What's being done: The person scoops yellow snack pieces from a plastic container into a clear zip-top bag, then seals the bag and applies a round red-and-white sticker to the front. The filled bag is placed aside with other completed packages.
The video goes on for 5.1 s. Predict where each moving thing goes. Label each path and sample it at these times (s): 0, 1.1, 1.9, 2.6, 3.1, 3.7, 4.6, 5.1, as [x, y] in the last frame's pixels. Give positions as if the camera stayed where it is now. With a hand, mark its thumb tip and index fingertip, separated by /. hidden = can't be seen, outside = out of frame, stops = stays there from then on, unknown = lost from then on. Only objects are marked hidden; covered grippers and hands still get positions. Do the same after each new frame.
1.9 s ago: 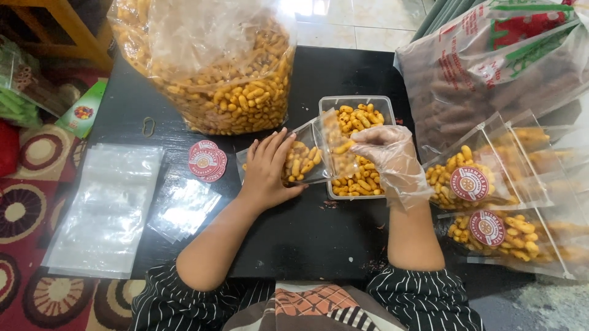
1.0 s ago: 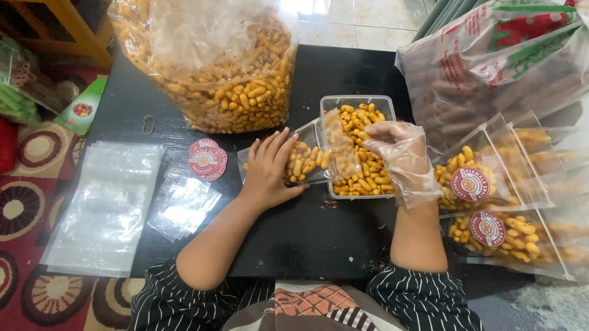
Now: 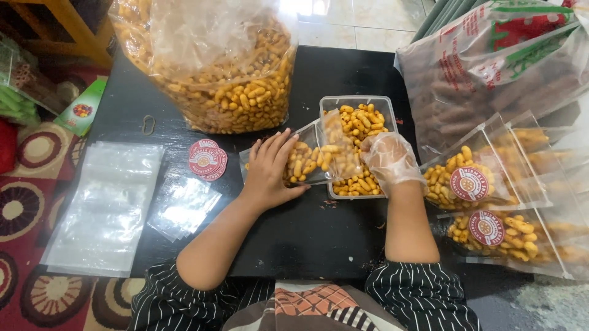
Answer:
clear zip-top bag with yellow snacks: [302, 157] [300, 158] [301, 157] [273, 141] [292, 148] [301, 154] [299, 141] [300, 133]
left hand: [305, 189]/[296, 135] [306, 188]/[296, 135] [307, 189]/[297, 136] [295, 168]/[233, 128] [302, 174]/[277, 129] [305, 183]/[288, 134] [283, 149]/[278, 143] [288, 156]/[276, 131]
right hand: [362, 153]/[363, 150] [356, 159]/[358, 154] [357, 135]/[362, 127] [347, 168]/[347, 152] [359, 153]/[358, 145] [347, 140]/[352, 136] [325, 143]/[327, 147] [324, 141]/[328, 137]

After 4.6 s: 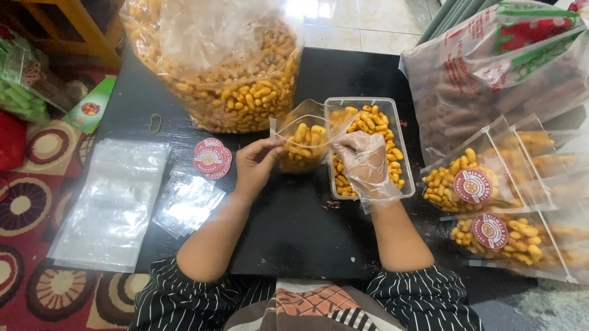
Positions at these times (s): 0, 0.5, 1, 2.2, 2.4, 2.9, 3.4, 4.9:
clear zip-top bag with yellow snacks: [305, 141] [305, 133] [304, 132] [308, 124] stops
left hand: [289, 148]/[284, 142] [293, 155]/[281, 131] [290, 152]/[277, 128] [283, 149]/[266, 118] [260, 148]/[241, 119] [167, 214]/[154, 197] [180, 212]/[169, 190] [195, 198]/[192, 195]
right hand: [330, 143]/[332, 147] [329, 141]/[333, 138] [389, 147]/[402, 155] [375, 124]/[375, 127] [359, 147]/[358, 149] [230, 174]/[231, 169] [200, 163]/[200, 146] [207, 164]/[217, 167]

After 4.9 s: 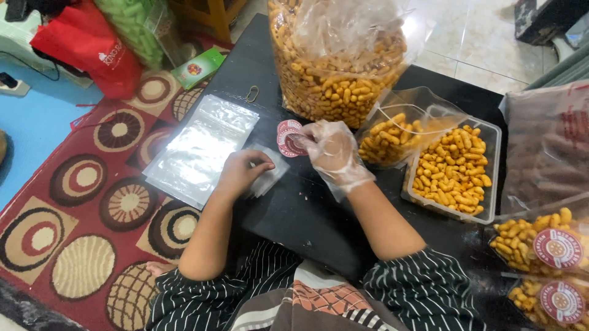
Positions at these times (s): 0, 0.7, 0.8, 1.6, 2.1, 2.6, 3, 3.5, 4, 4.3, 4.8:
round red-and-white sticker: [296, 143] [377, 183] [386, 186] [382, 181] [382, 179] [378, 187] [378, 188] [400, 182] [398, 184] stops
small clear plastic sleeve: [267, 172] [347, 186] [357, 188] [366, 182] [373, 180] [375, 180] [375, 180] [384, 173] stops
left hand: [272, 166]/[270, 162] [364, 181]/[355, 163] [376, 184]/[370, 171] [381, 173]/[377, 169] [380, 173]/[378, 169] [380, 177]/[378, 173] [381, 180]/[379, 175] [367, 173]/[371, 155] [364, 176]/[370, 160] [365, 168]/[365, 159] [368, 170]/[373, 165]
right hand: [299, 139]/[305, 144] [387, 181]/[378, 183] [394, 186]/[389, 187] [377, 183]/[382, 190] [375, 182]/[381, 185] [378, 183]/[379, 186] [377, 185]/[378, 188] [400, 173]/[401, 180] [398, 176]/[400, 182] [398, 176]/[401, 182] [391, 176]/[396, 182]

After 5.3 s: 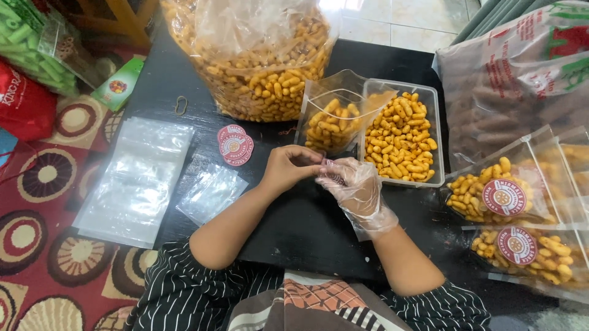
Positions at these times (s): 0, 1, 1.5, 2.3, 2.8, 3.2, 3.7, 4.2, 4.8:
small clear plastic sleeve: [327, 169] [324, 169] [324, 170] [322, 174] [323, 171] [325, 169] [325, 169] [322, 170] [312, 163]
left hand: [325, 171]/[320, 159] [325, 172]/[320, 160] [325, 171]/[320, 159] [326, 169]/[320, 158] [330, 171]/[322, 160] [328, 172]/[322, 157] [327, 170]/[323, 157] [324, 167]/[322, 159] [310, 153]/[308, 150]
right hand: [319, 175]/[323, 170] [318, 175]/[321, 167] [327, 174]/[324, 169] [325, 175]/[323, 173] [321, 175]/[321, 170] [324, 174]/[325, 168] [325, 175]/[324, 167] [325, 173]/[324, 169] [342, 163]/[352, 152]

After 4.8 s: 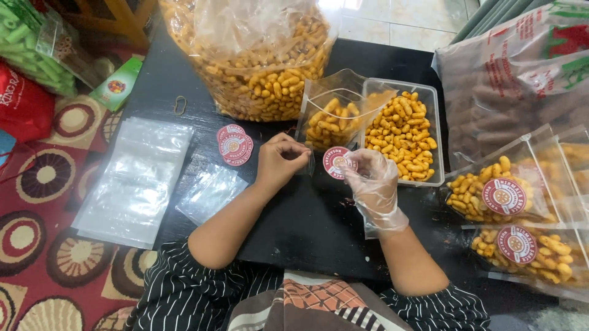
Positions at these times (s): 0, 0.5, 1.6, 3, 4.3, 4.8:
round red-and-white sticker: [339, 163] [330, 170] [332, 166] [323, 170] stops
small clear plastic sleeve: [311, 163] [316, 165] [326, 166] [326, 171] stops
left hand: [309, 153]/[308, 149] [314, 157]/[312, 153] [316, 160]/[313, 141] [321, 167]/[321, 154] [323, 173]/[324, 143] [323, 173]/[325, 143]
right hand: [341, 163]/[351, 152] [327, 167]/[333, 161] [341, 170]/[348, 164] [336, 172]/[347, 164] [334, 172]/[354, 164] [333, 175]/[353, 166]

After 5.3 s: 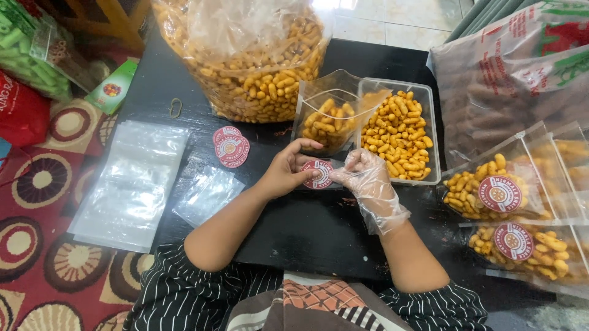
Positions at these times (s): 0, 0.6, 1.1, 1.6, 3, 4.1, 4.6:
clear zip-top bag with yellow snacks: [329, 116] [329, 116] [328, 117] [309, 140] [308, 179] stops
round red-and-white sticker: [318, 174] [319, 172] [343, 171] [418, 143] [327, 183] [305, 186] [305, 185]
small clear plastic sleeve: [323, 174] [325, 172] [342, 171] [417, 143] [330, 183] [309, 186] [308, 185]
left hand: [319, 173]/[320, 145] [317, 170]/[315, 142] [296, 132]/[302, 125] [278, 125]/[286, 130] [289, 150]/[292, 152] stops
right hand: [330, 175]/[350, 165] [331, 173]/[334, 162] [350, 169]/[353, 162] [433, 145]/[438, 137] [346, 182]/[349, 169] [345, 194]/[328, 185] [353, 186]/[342, 177]

